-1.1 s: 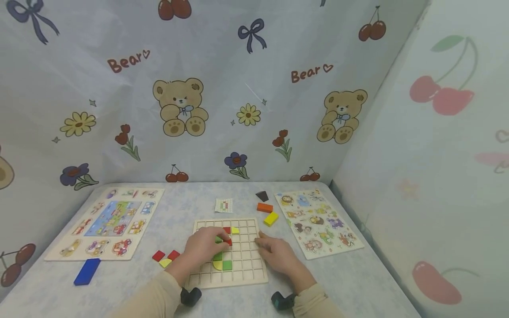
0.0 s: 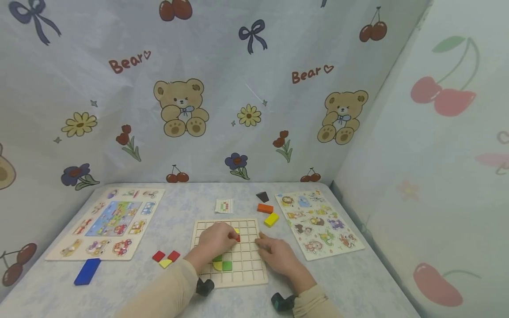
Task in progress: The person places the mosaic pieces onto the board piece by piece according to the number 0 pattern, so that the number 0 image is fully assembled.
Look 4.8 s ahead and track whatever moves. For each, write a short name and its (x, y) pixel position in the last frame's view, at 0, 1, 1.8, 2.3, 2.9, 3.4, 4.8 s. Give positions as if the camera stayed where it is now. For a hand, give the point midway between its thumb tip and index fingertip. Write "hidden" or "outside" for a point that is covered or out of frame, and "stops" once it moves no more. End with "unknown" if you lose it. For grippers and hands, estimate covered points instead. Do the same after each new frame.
red square mosaic tile: (173, 255) (177, 253) (220, 250) (237, 249) stops
red square mosaic tile: (158, 256) (158, 256) (158, 256) (158, 256) (158, 256) (158, 256) (202, 250)
left hand: (240, 242) (182, 256) (225, 257) (239, 254) (234, 252) (162, 250) (206, 256)

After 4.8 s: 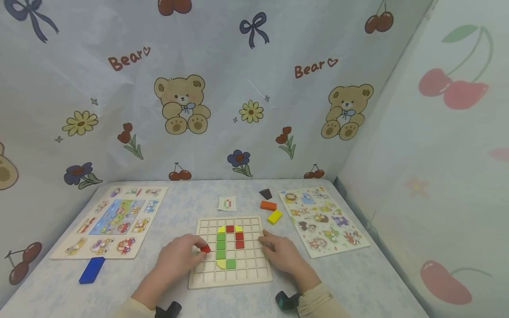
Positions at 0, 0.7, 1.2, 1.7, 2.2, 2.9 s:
red square mosaic tile: (205, 249) (242, 254) stops
yellow quarter-circle mosaic tile: (169, 261) (169, 261) (174, 260) (178, 259) (178, 257) (239, 265)
left hand: (209, 254) (243, 259) (216, 248) (181, 264) (183, 260) (243, 272)

